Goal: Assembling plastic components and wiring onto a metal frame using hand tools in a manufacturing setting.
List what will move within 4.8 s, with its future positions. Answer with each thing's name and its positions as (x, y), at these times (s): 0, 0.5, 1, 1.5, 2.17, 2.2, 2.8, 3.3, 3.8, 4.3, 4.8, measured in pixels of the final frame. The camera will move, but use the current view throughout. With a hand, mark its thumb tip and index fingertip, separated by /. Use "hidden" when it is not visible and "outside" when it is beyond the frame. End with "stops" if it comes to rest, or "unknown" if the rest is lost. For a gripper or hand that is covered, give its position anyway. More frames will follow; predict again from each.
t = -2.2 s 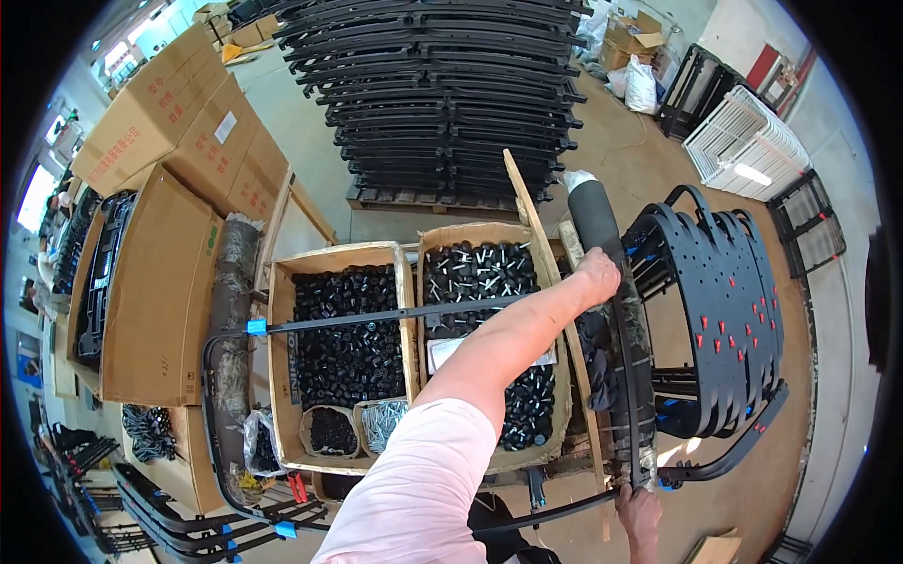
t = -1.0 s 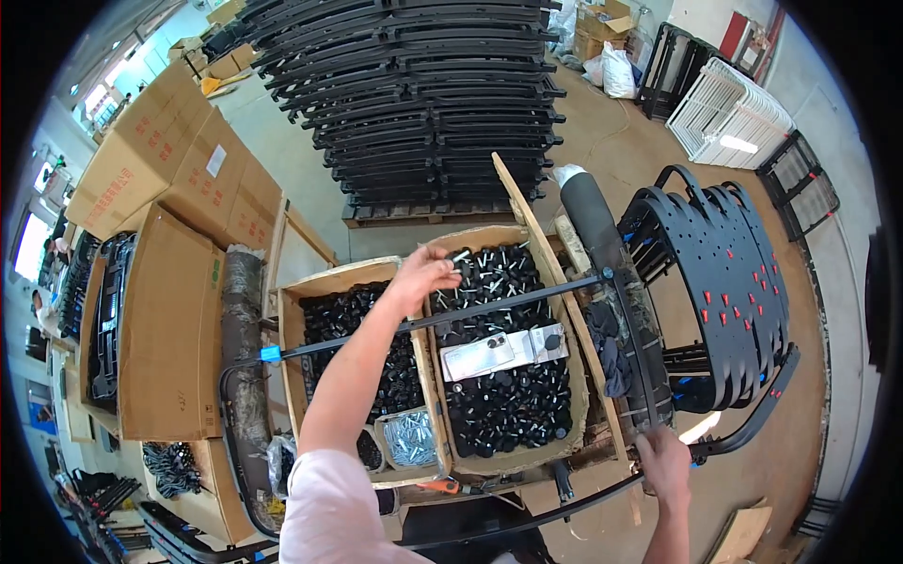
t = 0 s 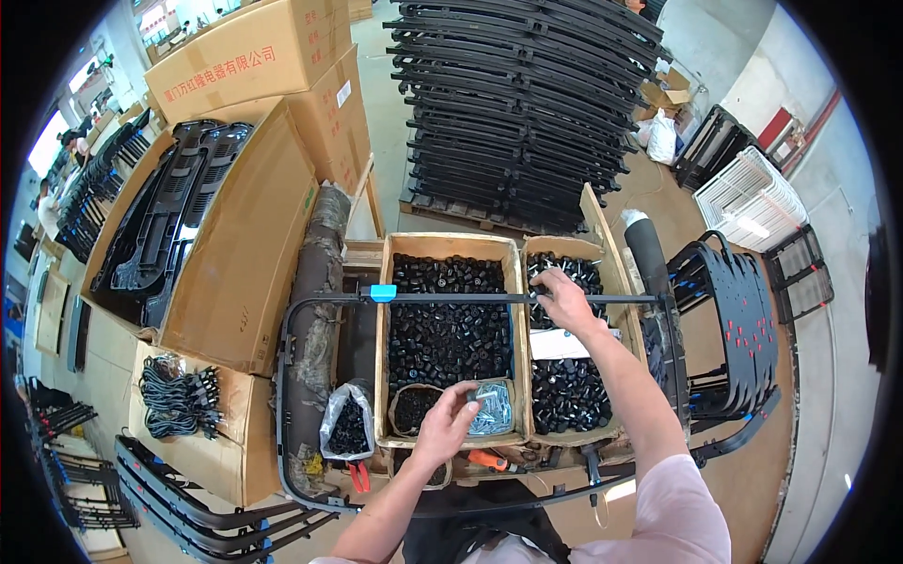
black knob with threaded stud: (473, 396) (468, 452) (522, 506) (537, 503) (538, 496) (540, 494) (543, 496) (543, 497) (541, 493) (551, 494) (537, 497)
left hand: (475, 404)/(473, 388) (475, 460)/(468, 443) (524, 517)/(524, 496) (537, 517)/(540, 498) (537, 507)/(547, 494) (537, 508)/(547, 496) (546, 508)/(548, 502) (543, 514)/(552, 496) (549, 505)/(545, 482) (551, 504)/(558, 492) (542, 506)/(542, 484)
right hand: (544, 298)/(538, 283) (518, 286)/(532, 278) (519, 275)/(534, 273) (515, 273)/(520, 263) (529, 284)/(537, 277) (527, 286)/(537, 278) (525, 294)/(536, 281) (551, 285)/(549, 281) (549, 282)/(550, 280) (544, 282)/(544, 280) (538, 286)/(535, 277)

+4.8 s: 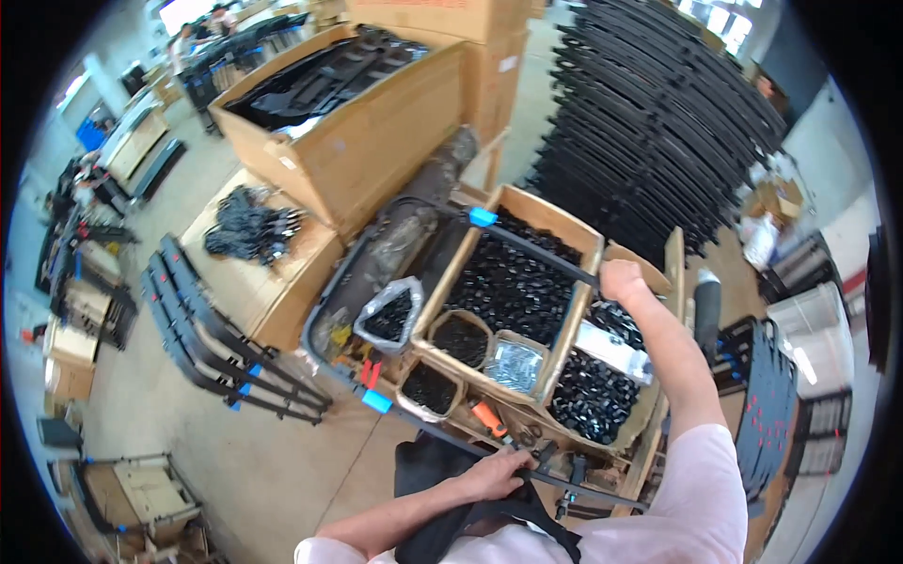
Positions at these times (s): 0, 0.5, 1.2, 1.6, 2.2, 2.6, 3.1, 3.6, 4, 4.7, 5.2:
left hand: (523, 480)/(534, 458) (529, 473)/(542, 454) (322, 337)/(314, 338) (349, 342)/(327, 314) (353, 375)/(350, 346) (352, 379)/(349, 351) (355, 376)/(349, 348) (355, 378)/(349, 352) (360, 375)/(352, 352) (355, 356)/(339, 319) (355, 353)/(349, 327)
right hand: (610, 285)/(611, 278) (602, 271)/(612, 267) (532, 479)/(532, 464) (550, 450)/(573, 461) (540, 484)/(564, 476) (558, 484)/(568, 474) (543, 461)/(564, 472) (540, 481)/(567, 484) (548, 485)/(559, 472) (558, 495)/(563, 492) (555, 482)/(565, 468)

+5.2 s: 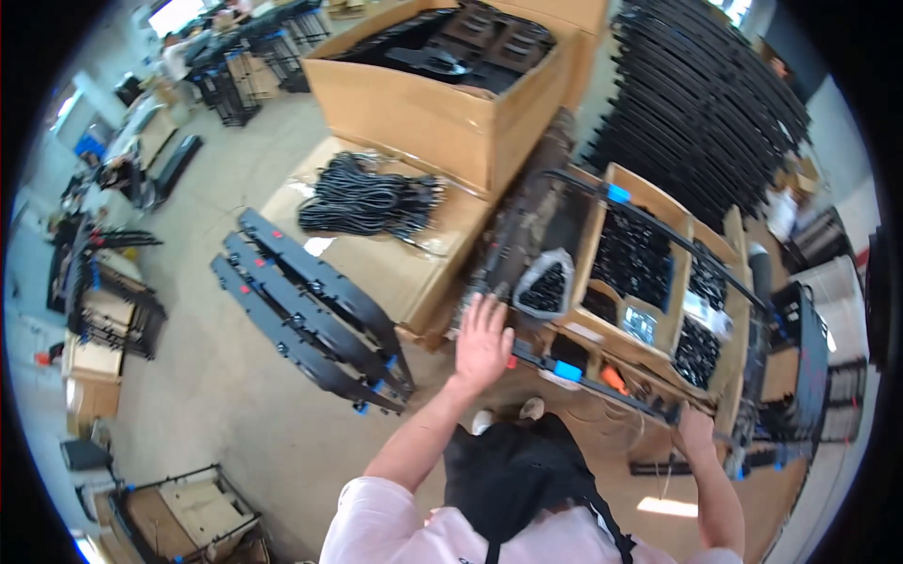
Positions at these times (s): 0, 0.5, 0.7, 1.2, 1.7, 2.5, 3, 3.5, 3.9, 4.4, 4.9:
black power cord: hidden hidden (329, 219) (335, 230) (304, 200) (502, 247) (582, 357) (589, 434) (641, 436) (610, 448) (512, 418)
left hand: (511, 332)/(501, 305) (336, 231)/(329, 233) (335, 215)/(325, 233) (352, 228)/(345, 243) (286, 164)/(292, 179) (481, 280)/(483, 298) (545, 371)/(548, 401) (518, 447)/(518, 437) (609, 368)/(615, 332) (602, 403)/(608, 398) (500, 385)/(508, 387)
right hand: (677, 428)/(683, 414) (651, 419)/(661, 406) (658, 420)/(670, 408) (661, 422)/(672, 412) (658, 392)/(669, 383) (564, 164)/(517, 167) (689, 239)/(679, 237) (706, 329)/(693, 302) (649, 432)/(637, 407) (615, 456)/(603, 439) (522, 426)/(512, 417)

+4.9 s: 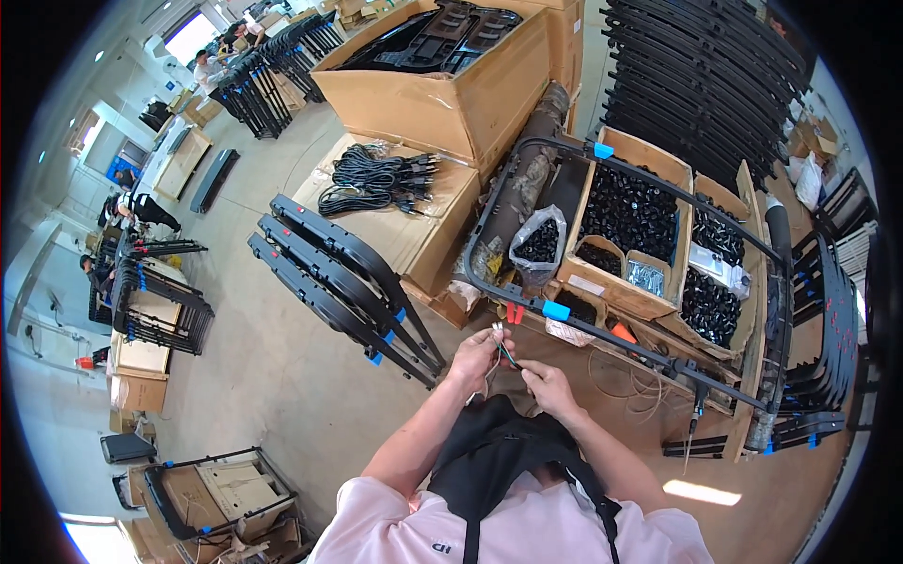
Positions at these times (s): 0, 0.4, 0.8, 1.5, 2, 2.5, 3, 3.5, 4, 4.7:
black power cord: (514, 365) (503, 336) (503, 348) (500, 334) (501, 320) (497, 319) (499, 311) (493, 298) (498, 282) (504, 273)
left hand: (499, 331)/(509, 334) (495, 304)/(504, 310) (503, 309)/(506, 318) (497, 309)/(507, 317) (500, 355)/(503, 353) (484, 340)/(491, 356) (486, 342)/(495, 348) (484, 327)/(492, 329) (493, 313)/(500, 317) (497, 309)/(499, 315)
right hand: (524, 373)/(516, 365) (512, 346)/(507, 339) (511, 349)/(507, 343) (505, 342)/(503, 338) (495, 324)/(492, 330) (506, 287)/(512, 298) (533, 238)/(524, 247) (519, 214)/(513, 226) (498, 245)/(505, 260) (501, 229)/(506, 238)

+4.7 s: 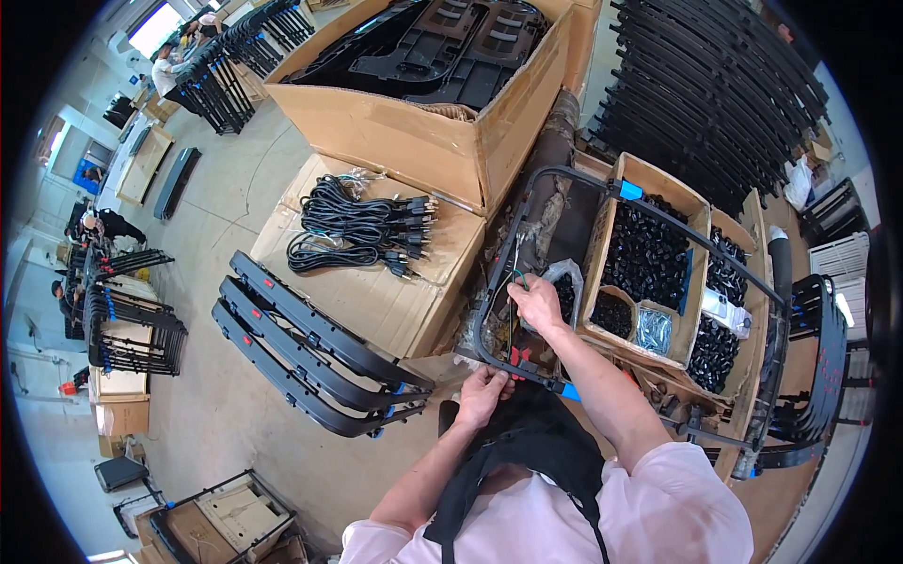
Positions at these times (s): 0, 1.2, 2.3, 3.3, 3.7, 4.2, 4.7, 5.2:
black power cord: (511, 334) (516, 345) (515, 367) (498, 366) (489, 371) (484, 380) (484, 380) (492, 383)
small black plastic cord clip: hidden (565, 301) (529, 392) (490, 383) (491, 381) (486, 387) stops
left hand: (504, 372)/(506, 377) (512, 380)/(515, 382) (510, 375)/(511, 379) (492, 393)/(492, 386) (491, 388)/(492, 380) (490, 392)/(494, 394) (489, 392)/(495, 396) (487, 397)/(489, 400)
right hand: (509, 284)/(513, 292) (567, 310)/(571, 299) (539, 390)/(533, 388) (499, 386)/(494, 377) (497, 389)/(498, 380) (494, 392)/(487, 387) (496, 391)/(491, 387) (495, 405)/(493, 395)

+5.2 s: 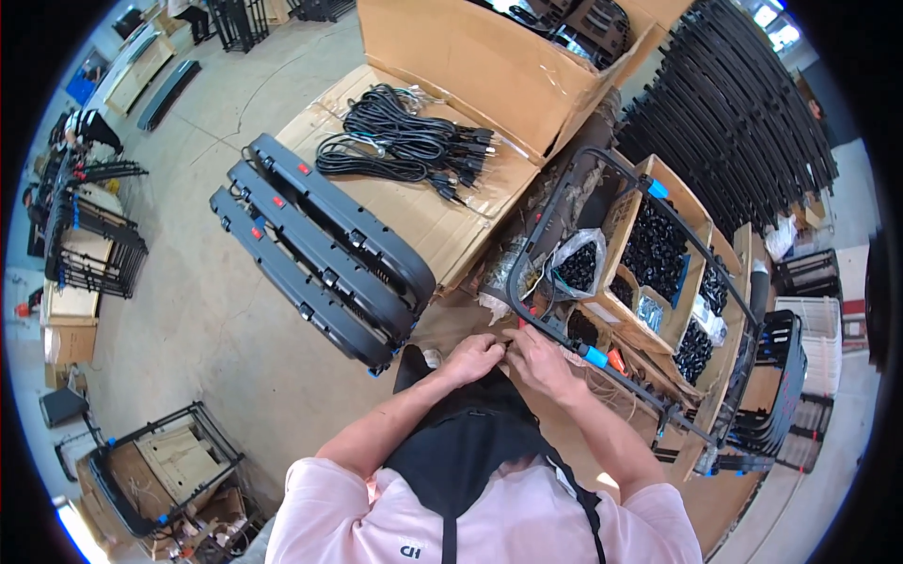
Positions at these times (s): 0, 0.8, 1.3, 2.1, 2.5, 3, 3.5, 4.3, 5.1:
black power cord: (511, 333) (514, 332) (514, 328) (507, 318) (524, 312) (525, 326) (513, 331) (516, 334) (507, 309)
small black plastic cord clip: (504, 343) (501, 345) (503, 342) (509, 346) (525, 329) (527, 327) (527, 329) (515, 321) hidden
red-handled pliers: (526, 319) (520, 359) (506, 375) (519, 383) (521, 373) (512, 361) (512, 360) (510, 357) (493, 314)
left hand: (501, 347)/(497, 352) (500, 345)/(503, 355) (503, 344)/(507, 347) (502, 328)/(499, 341) (544, 291)/(526, 284) (551, 299)/(531, 292) (554, 296)/(534, 293) (548, 294)/(527, 295) (539, 269)/(528, 266)
right hand: (515, 354)/(515, 344) (506, 369)/(505, 374) (494, 396)/(513, 373) (502, 403)/(534, 360) (502, 396)/(528, 352) (489, 374)/(527, 342) (489, 373)/(532, 344) (493, 362)/(493, 363) (488, 328)/(493, 322)

